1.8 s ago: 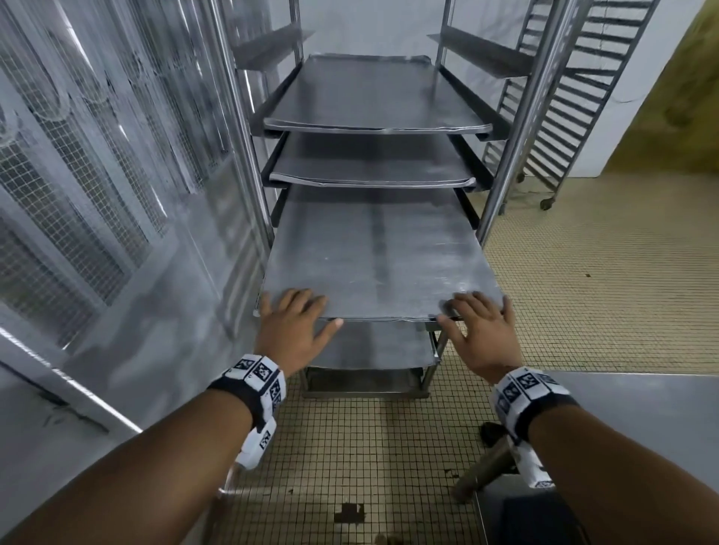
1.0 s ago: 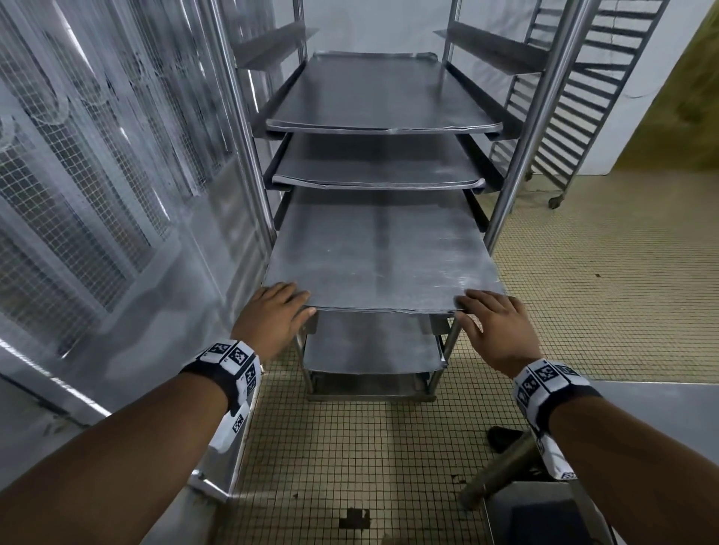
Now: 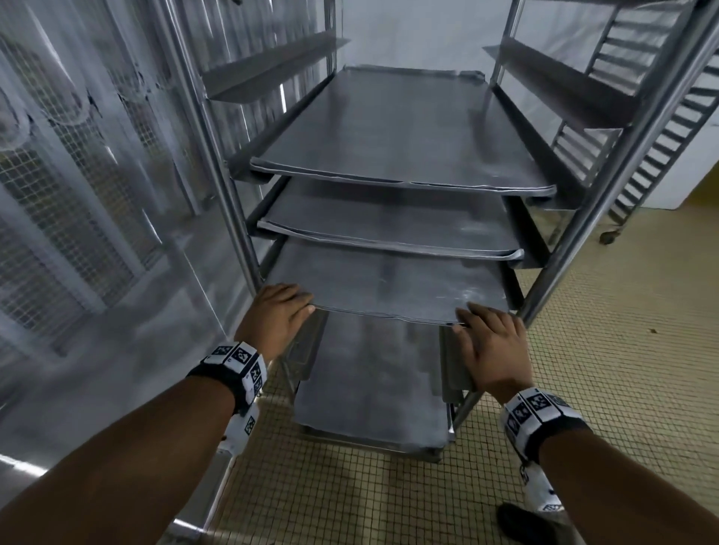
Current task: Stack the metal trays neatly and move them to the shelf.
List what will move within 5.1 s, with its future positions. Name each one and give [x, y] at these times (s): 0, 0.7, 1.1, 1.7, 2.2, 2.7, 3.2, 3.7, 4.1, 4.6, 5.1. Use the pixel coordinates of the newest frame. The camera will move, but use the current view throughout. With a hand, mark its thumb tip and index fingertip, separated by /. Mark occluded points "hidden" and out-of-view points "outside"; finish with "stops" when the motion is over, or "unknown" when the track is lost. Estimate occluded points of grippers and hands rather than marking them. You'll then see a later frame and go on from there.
flat metal tray: [388, 275] [384, 269] [383, 269] [384, 271] [379, 262] [393, 252] [401, 226] [399, 203] [386, 179] [366, 155] [357, 132]
tall steel wheeled tray rack: [393, 185] [393, 185] [393, 185] [401, 175] [403, 126] [408, 121] [412, 113] [409, 105] [397, 96] [387, 84] [378, 75]
left hand: [310, 308]/[306, 303] [317, 284]/[315, 281] [317, 301]/[311, 265] [202, 123]/[213, 144] outside outside outside outside outside outside outside
right hand: [460, 328]/[461, 313] [455, 300]/[456, 288] [454, 304]/[454, 281] [640, 148]/[619, 182] outside outside/[714, 18] outside/[697, 12] outside/[655, 10] outside/[609, 3] outside/[561, 0] outside/[519, 0]

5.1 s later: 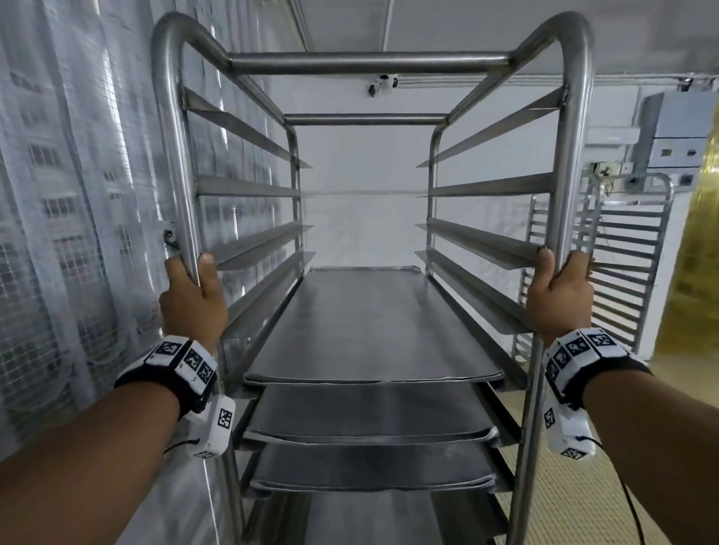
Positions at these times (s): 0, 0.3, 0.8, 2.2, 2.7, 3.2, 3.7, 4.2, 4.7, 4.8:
flat metal tray: [371, 464] [356, 417] [335, 371] [376, 331] [382, 319] [389, 304] [395, 290] [410, 283] [411, 278] [408, 277]
tall steel wheeled tray rack: [371, 326] [357, 309] [341, 293] [373, 276] [378, 270] [384, 263] [389, 255] [398, 251] stops
left hand: [200, 256]/[189, 268] [208, 248]/[190, 253] [215, 241]/[195, 237] [282, 229]/[273, 238] [297, 227]/[289, 235] [317, 223]/[310, 230] [328, 219]/[321, 227] [346, 223]/[336, 228] stops
right hand: [549, 249]/[559, 269] [503, 244]/[514, 258] [454, 235]/[464, 247] [469, 226]/[476, 237] [467, 224]/[474, 234] [466, 221]/[473, 231] [459, 222]/[465, 227] [466, 221]/[470, 224] [463, 219]/[467, 223] [459, 219]/[463, 223]

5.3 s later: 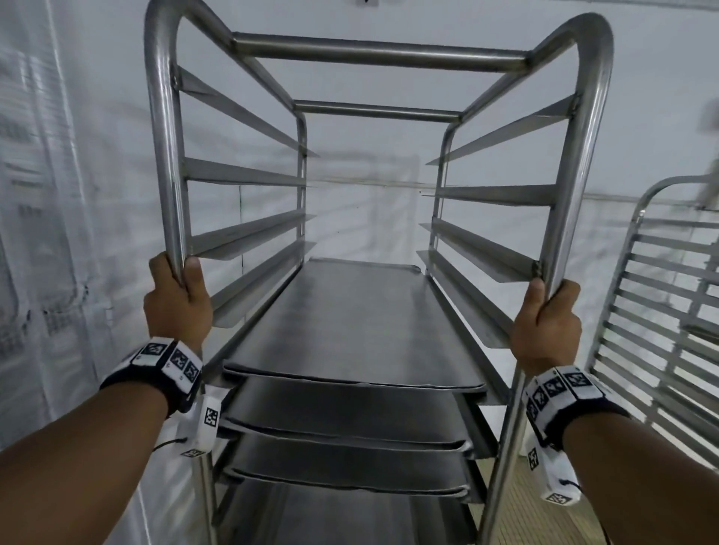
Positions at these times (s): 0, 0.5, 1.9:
flat metal tray: [346, 465] [339, 422] [372, 345]
tall steel wheeled tray rack: [359, 321] [352, 304] [379, 270]
left hand: [186, 260]/[172, 266] [214, 250]/[203, 256] [282, 231]/[268, 236]
right hand: [543, 283]/[555, 292] [525, 273]/[538, 283] [493, 246]/[500, 256]

